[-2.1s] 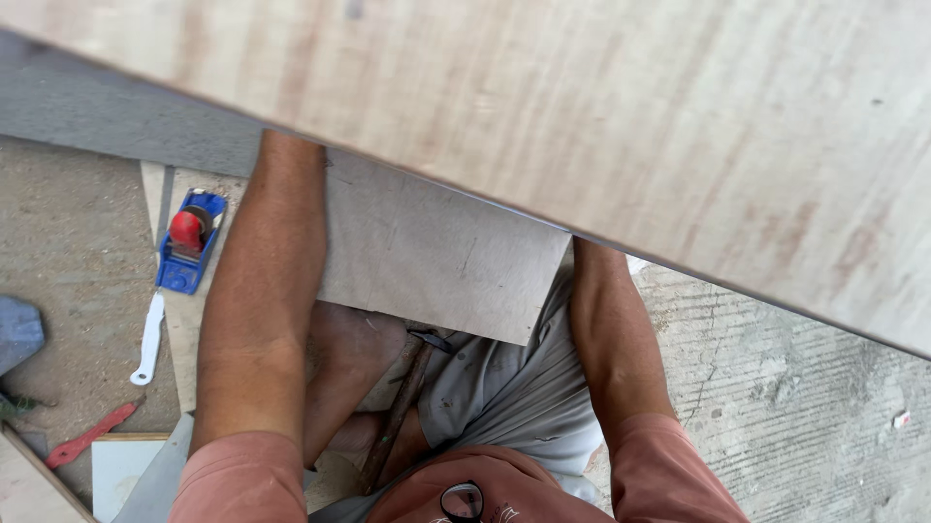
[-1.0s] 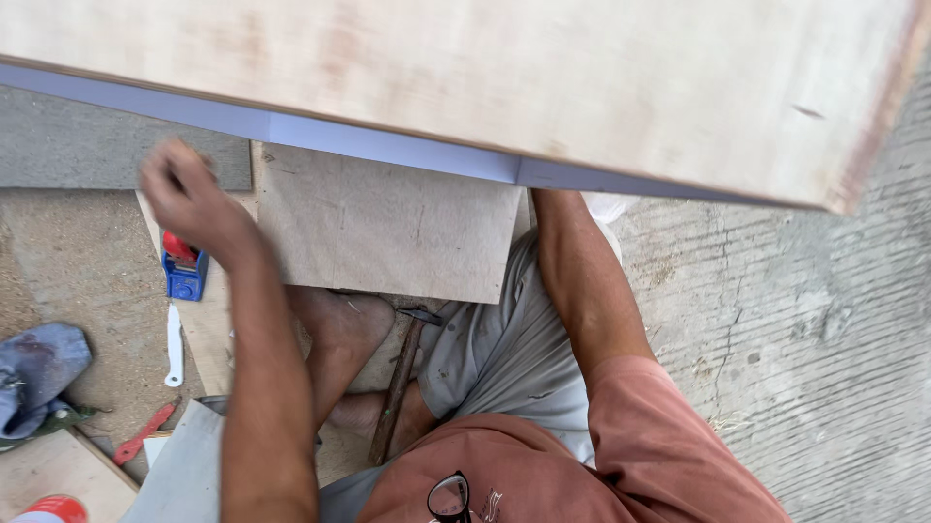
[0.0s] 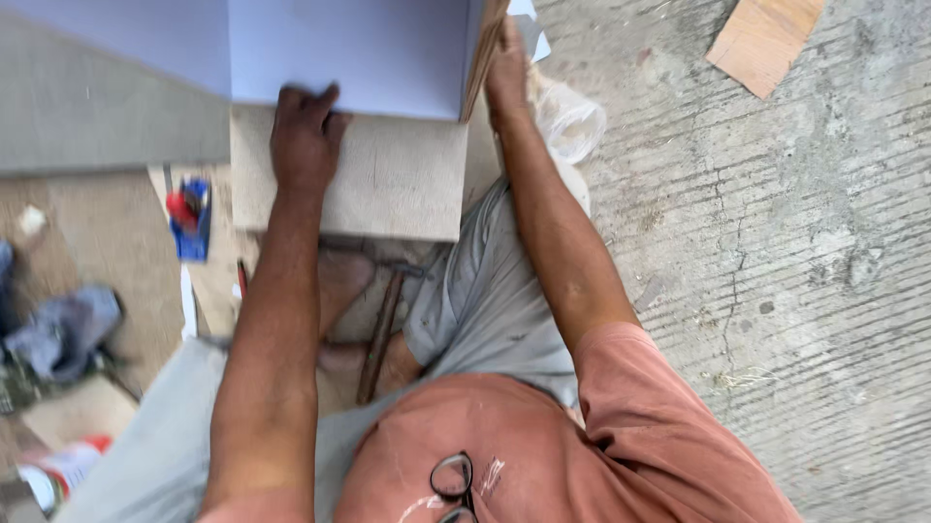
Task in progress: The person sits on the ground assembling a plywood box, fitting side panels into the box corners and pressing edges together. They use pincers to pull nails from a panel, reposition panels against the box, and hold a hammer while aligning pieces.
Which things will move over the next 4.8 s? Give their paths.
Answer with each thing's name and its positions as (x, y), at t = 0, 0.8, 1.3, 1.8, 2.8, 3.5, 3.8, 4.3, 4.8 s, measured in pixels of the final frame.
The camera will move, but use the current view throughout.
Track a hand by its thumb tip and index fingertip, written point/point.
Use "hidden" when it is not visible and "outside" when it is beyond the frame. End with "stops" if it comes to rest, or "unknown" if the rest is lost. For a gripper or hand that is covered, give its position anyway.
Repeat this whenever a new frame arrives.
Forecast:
small metal nail: hidden hidden hidden (569, 119) (582, 117) (595, 121) (603, 115) (603, 116) (559, 142)
left hand: (355, 109)/(342, 76) (394, 328)/(377, 292) (387, 335)/(371, 296) (388, 335)/(370, 297) (396, 333)/(376, 295) (397, 331)/(380, 294) stops
right hand: (497, 4)/outside (525, 104)/(524, 92) (511, 108)/(510, 95) (564, 120)/(562, 112) (579, 123)/(587, 99) (593, 136)/(595, 111) (601, 124)/(602, 109) (594, 121)/(605, 110) (559, 141)/(557, 131)

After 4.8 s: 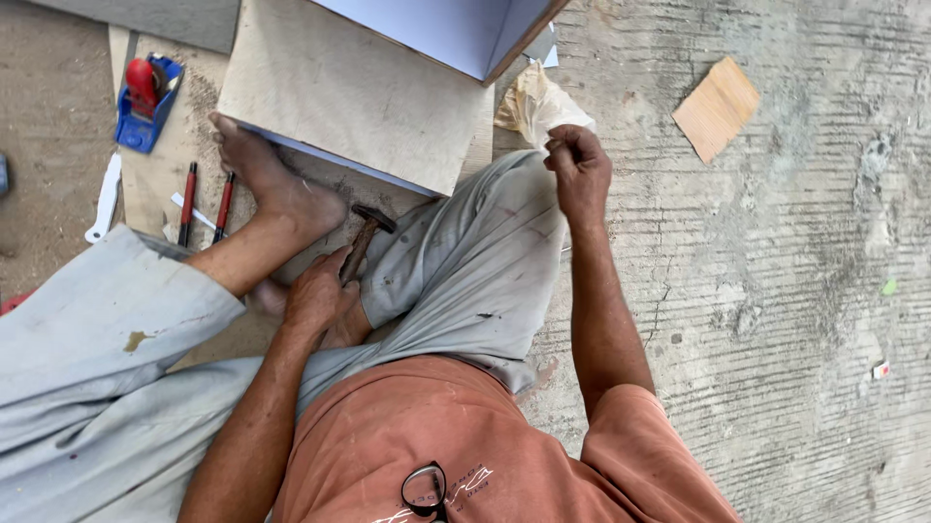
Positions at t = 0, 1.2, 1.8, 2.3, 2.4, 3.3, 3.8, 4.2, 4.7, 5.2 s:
wooden-handled hammer: (352, 261) (342, 239) (336, 276) (336, 276) (336, 276) (336, 276) (336, 276) (336, 276) (345, 254) (350, 261)
small metal nail: (556, 142) hidden (440, 173) (447, 171) (447, 171) (430, 179) (422, 180) (419, 180) (433, 146) (416, 93)
left hand: (355, 286)/(345, 244) (379, 247)/(388, 219) (435, 163)/(442, 164) (434, 163)/(445, 163) (434, 164)/(446, 164) (425, 170)/(434, 171) (419, 170)/(427, 172) (417, 172)/(426, 174) (364, 260)/(359, 243) (325, 303)/(332, 270)
right hand: (556, 141)/(557, 132) (453, 159)/(437, 146) (450, 168)/(433, 136) (457, 169)/(453, 136) (456, 169)/(454, 136) (436, 175)/(431, 163) (427, 179)/(421, 169) (423, 180)/(416, 169) (440, 147)/(428, 141) (424, 96)/(411, 85)

